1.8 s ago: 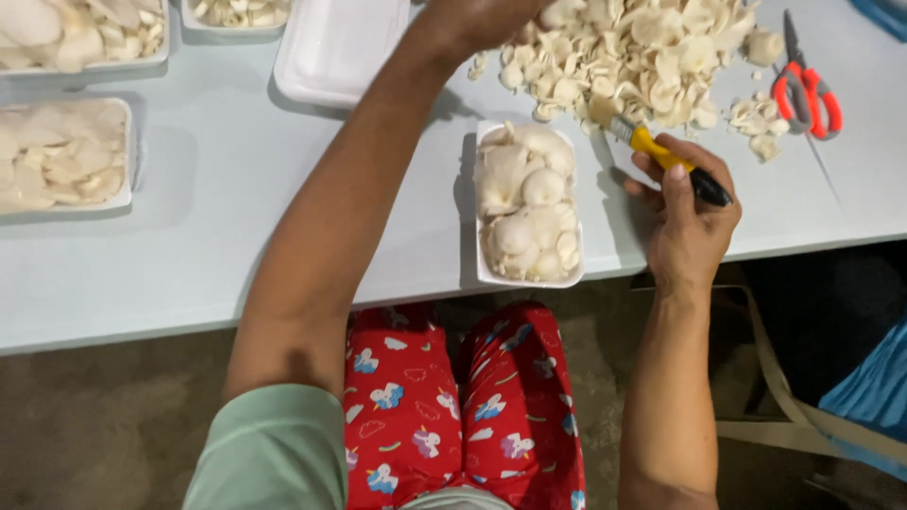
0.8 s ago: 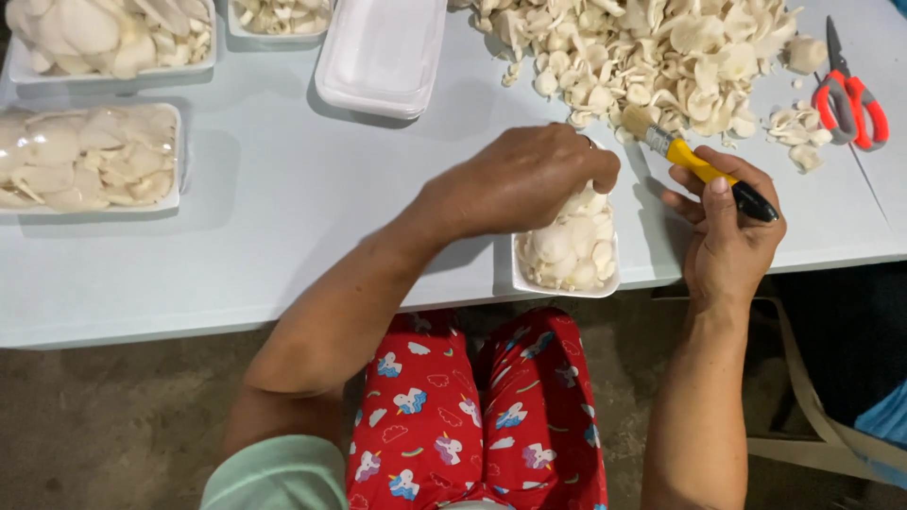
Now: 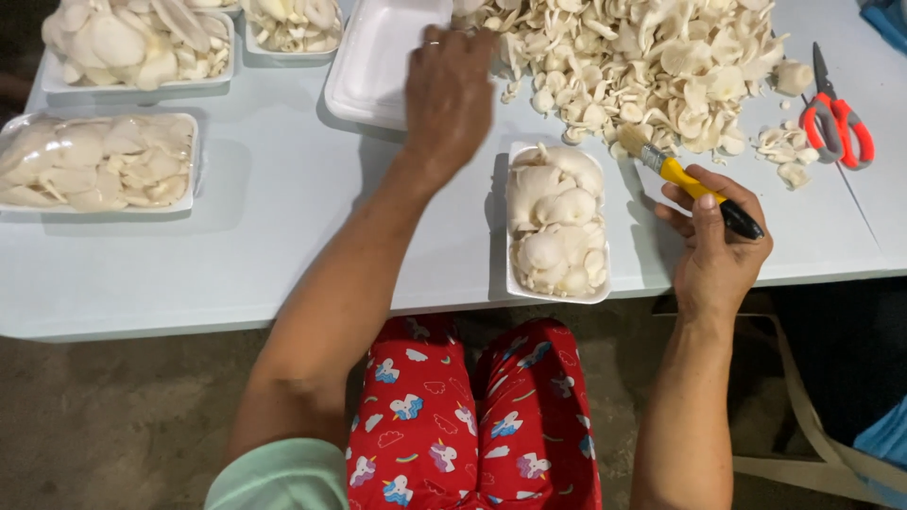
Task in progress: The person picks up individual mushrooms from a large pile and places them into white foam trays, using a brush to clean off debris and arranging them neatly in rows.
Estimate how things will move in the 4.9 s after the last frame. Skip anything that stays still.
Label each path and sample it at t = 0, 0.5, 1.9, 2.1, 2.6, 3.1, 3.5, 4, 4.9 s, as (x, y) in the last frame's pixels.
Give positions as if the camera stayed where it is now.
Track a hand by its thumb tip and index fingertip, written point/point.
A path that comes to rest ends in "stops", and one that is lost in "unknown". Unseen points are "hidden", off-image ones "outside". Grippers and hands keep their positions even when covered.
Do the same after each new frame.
left hand: (459, 69)/(488, 38) (447, 123)/(440, 101) (371, 84)/(341, 64) (359, 92)/(363, 90) (390, 73)/(385, 76) (449, 112)/(459, 51) (448, 101)/(459, 68) unknown
right hand: (705, 194)/(702, 178) (708, 196)/(702, 180) (711, 199)/(711, 186) (706, 201)/(704, 191) (712, 201)/(709, 190) stops

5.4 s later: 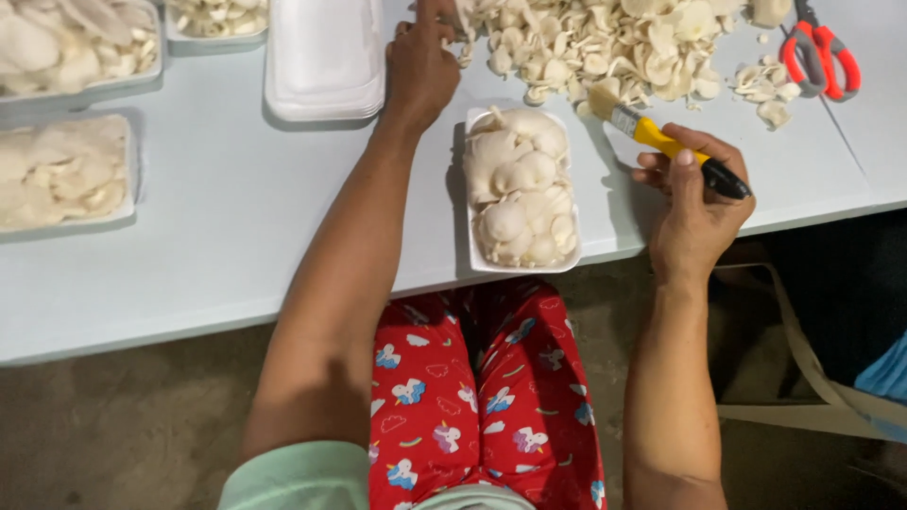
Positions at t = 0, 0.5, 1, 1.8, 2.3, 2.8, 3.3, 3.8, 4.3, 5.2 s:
yellow and black brush: (669, 143) (663, 143) (654, 151) (624, 41) outside (627, 12) (624, 18) (647, 7) (639, 15) (634, 41)
left hand: (434, 57)/(449, 7) (474, 66)/(502, 19) (464, 46)/(477, 57) (456, 16)/(469, 9) (536, 19)/(511, 40) (500, 37)/(505, 55) outside (413, 381)/(401, 385) (448, 397)/(465, 364) (505, 11)/(522, 22)
right hand: (686, 148)/(677, 136) (683, 146)/(675, 137) (671, 170)/(673, 149) (648, 36)/(644, 33) outside outside outside/(643, 0) outside outside outside/(650, 10)

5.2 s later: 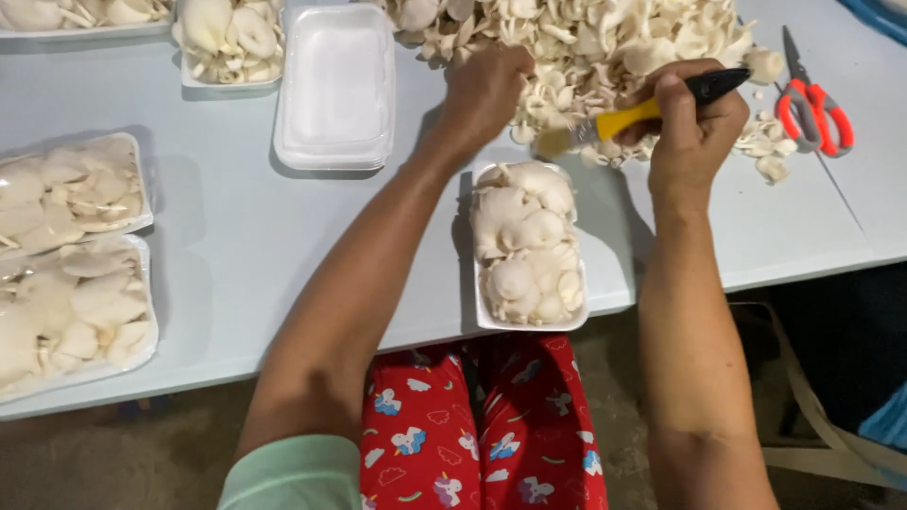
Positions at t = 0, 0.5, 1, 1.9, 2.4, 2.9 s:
yellow and black brush: (641, 113) (664, 91) (667, 85) (670, 94) stops
small white oyster mushroom piece: hidden (526, 89) (514, 86) (579, 205) (585, 216) hidden
left hand: (511, 73)/(527, 83) (503, 92)/(522, 89) (517, 96)/(525, 78) (570, 184)/(595, 204) (575, 191)/(595, 213) (569, 189)/(551, 200)
right hand: (671, 77)/(656, 85) (706, 67)/(696, 68) (708, 65)/(696, 63) (708, 71)/(691, 74) (704, 69)/(689, 74) (702, 72)/(682, 78)

